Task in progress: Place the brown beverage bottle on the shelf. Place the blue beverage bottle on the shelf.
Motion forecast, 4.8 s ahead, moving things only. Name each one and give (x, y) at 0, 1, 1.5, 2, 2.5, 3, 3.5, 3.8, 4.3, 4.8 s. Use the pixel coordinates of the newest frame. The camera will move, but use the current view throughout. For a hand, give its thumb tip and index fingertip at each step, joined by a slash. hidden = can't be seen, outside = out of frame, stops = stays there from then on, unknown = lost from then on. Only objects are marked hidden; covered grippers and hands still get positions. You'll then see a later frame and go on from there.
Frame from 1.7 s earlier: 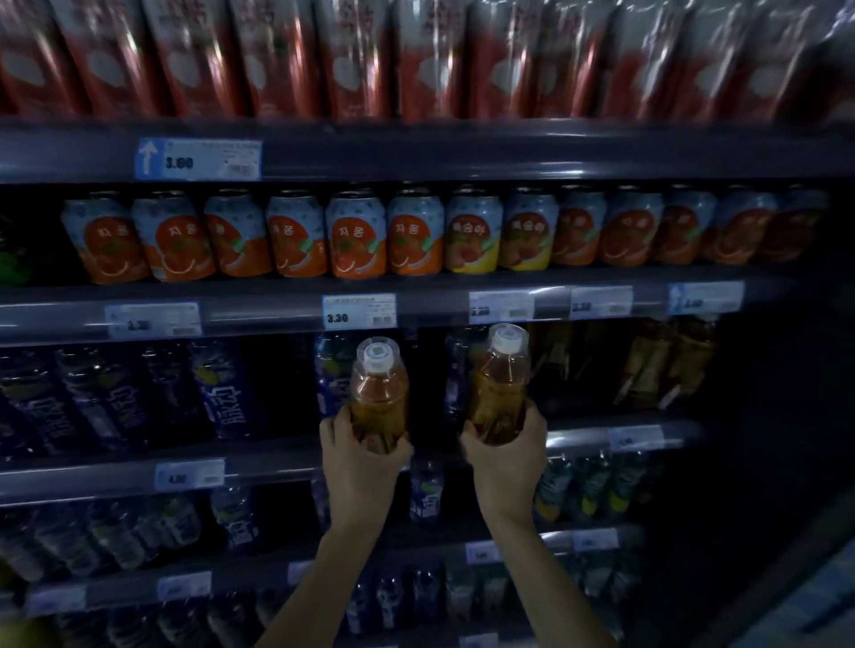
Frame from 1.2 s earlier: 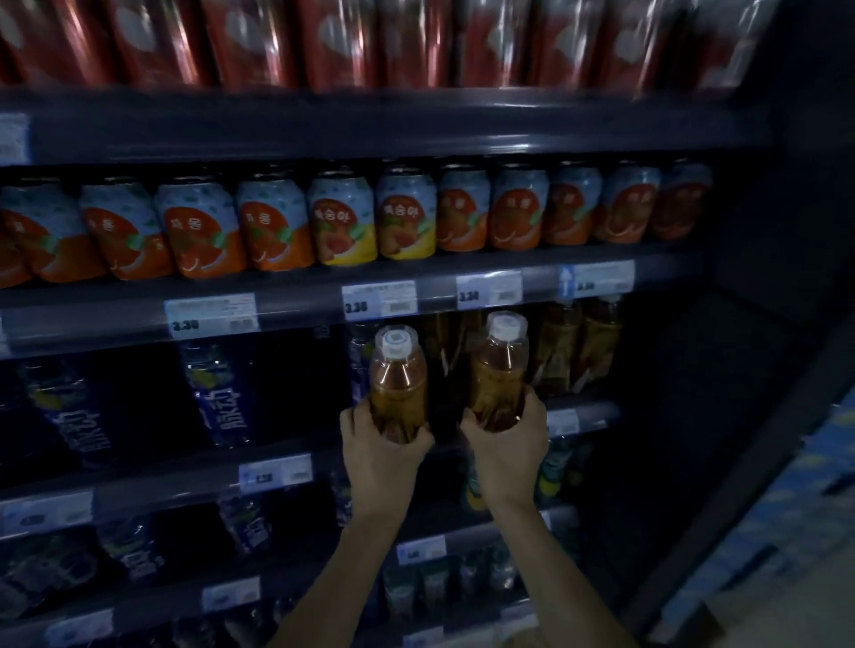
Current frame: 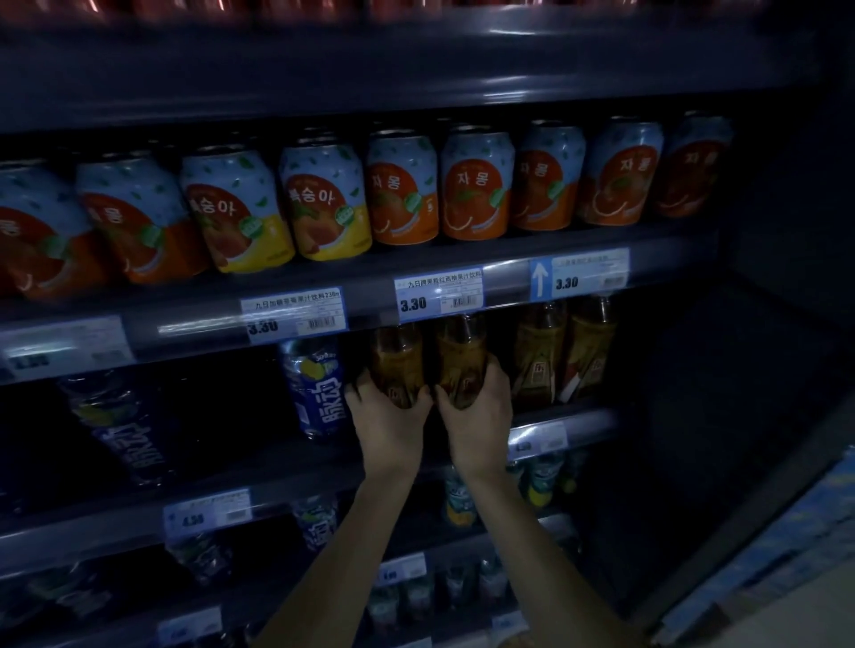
brown tea bottle with white cap: (397, 363) (417, 365) (416, 365) (419, 375) stops
blue drink bottle with yellow fruit label: outside outside outside outside outside outside outside outside (12, 447) (65, 437)
blue drink bottle with yellow fruit label: (120, 428) (120, 428) (120, 428) (120, 428) (120, 428) (120, 428) (120, 427) (136, 423) stops
left hand: (428, 384)/(373, 363) (442, 392)/(395, 364) (436, 395)/(382, 370) (359, 428)/(329, 402) (195, 478)/(160, 453) (8, 513)/outside outside outside (31, 473)/(12, 460) (74, 465)/(55, 446)
right hand: (434, 384)/(481, 351) (457, 380)/(504, 355) (461, 389)/(509, 366) (406, 424)/(445, 396) (255, 466)/(303, 429) (110, 497)/(164, 452) (99, 460)/(169, 415) (112, 451)/(187, 410) (113, 456)/(187, 414) (122, 459)/(187, 415)

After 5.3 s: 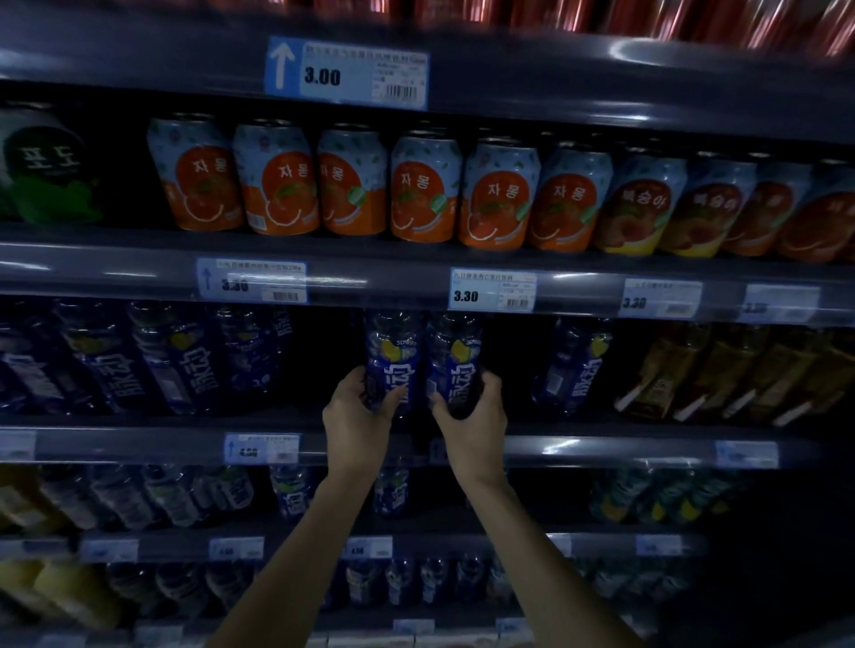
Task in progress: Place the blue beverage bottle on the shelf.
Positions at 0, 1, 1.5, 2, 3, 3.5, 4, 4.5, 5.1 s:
blue drink bottle with yellow fruit label: (573, 365) (573, 365) (573, 365) (573, 365) (574, 363) (567, 363) (535, 363) (507, 361) (505, 362)
left hand: (402, 388)/(375, 376) (409, 403)/(387, 377) (414, 429)/(385, 401) (476, 447)/(445, 412) (521, 427)/(491, 410) (514, 431)/(489, 414) (498, 434)/(473, 414) (480, 441)/(461, 415) (480, 448)/(461, 412)
right hand: (433, 392)/(470, 369) (442, 406)/(483, 376) (476, 421)/(499, 387) (534, 421)/(558, 394) (556, 380)/(590, 363) (549, 380)/(584, 366) (518, 385)/(558, 367) (490, 387)/(529, 367) (489, 388)/(533, 366)

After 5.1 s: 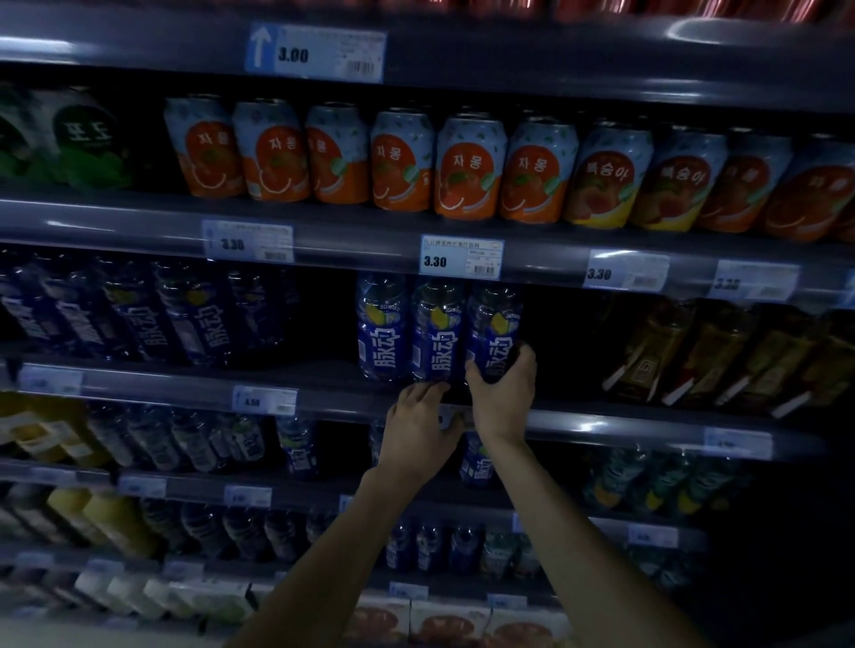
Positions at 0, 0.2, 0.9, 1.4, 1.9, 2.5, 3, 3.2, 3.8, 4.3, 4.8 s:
blue drink bottle with lime label: (297, 445) (297, 445) (297, 445) (297, 438) (302, 436) (331, 441) (356, 443) stops
blue drink bottle with lime label: (377, 445) (377, 445) (377, 445) (389, 445) (391, 444) stops
left hand: (458, 412)/(444, 380) (435, 423)/(426, 395) (320, 462)/(306, 442) (308, 461)/(278, 445) (319, 456)/(300, 445) (346, 461)/(327, 454) (367, 463)/(350, 452) (368, 464)/(352, 454) (374, 503)/(354, 479) (409, 520)/(385, 485) (404, 523)/(384, 485)
right hand: (471, 358)/(517, 341) (474, 366)/(520, 351) (367, 475)/(390, 455) (376, 465)/(410, 449) (374, 460)/(401, 449) (380, 466)/(402, 460) (384, 468)/(411, 463) (383, 467)/(416, 459) (427, 480)/(452, 466) (464, 475)/(495, 466) (467, 467)/(494, 468)

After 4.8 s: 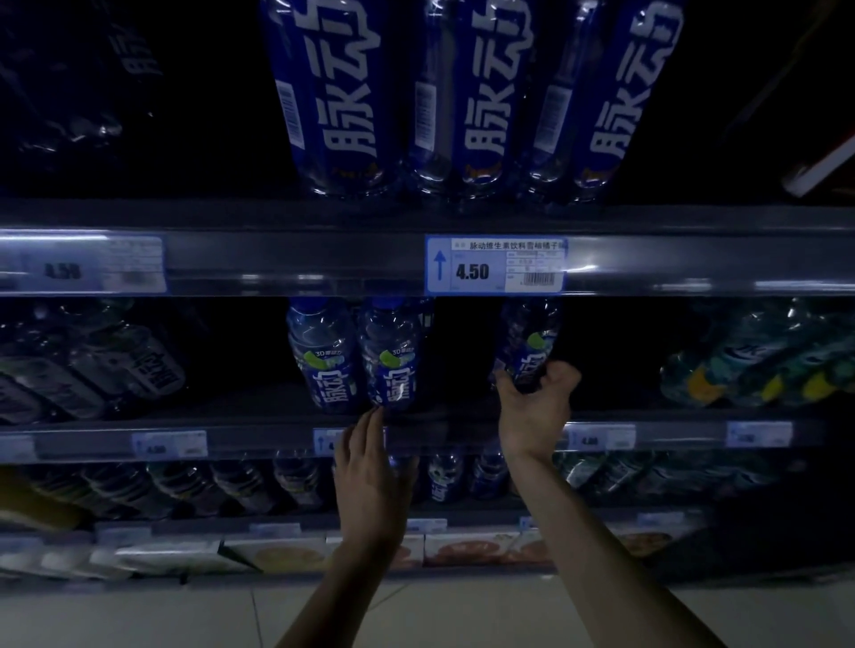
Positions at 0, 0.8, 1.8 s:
blue drink bottle with lime label: (526, 347) (483, 351) (454, 352)
left hand: (414, 459)/(378, 410) (400, 448)/(377, 404) (379, 441)/(353, 402)
right hand: (500, 372)/(541, 368) (458, 380)/(503, 359) (431, 402)/(477, 382)

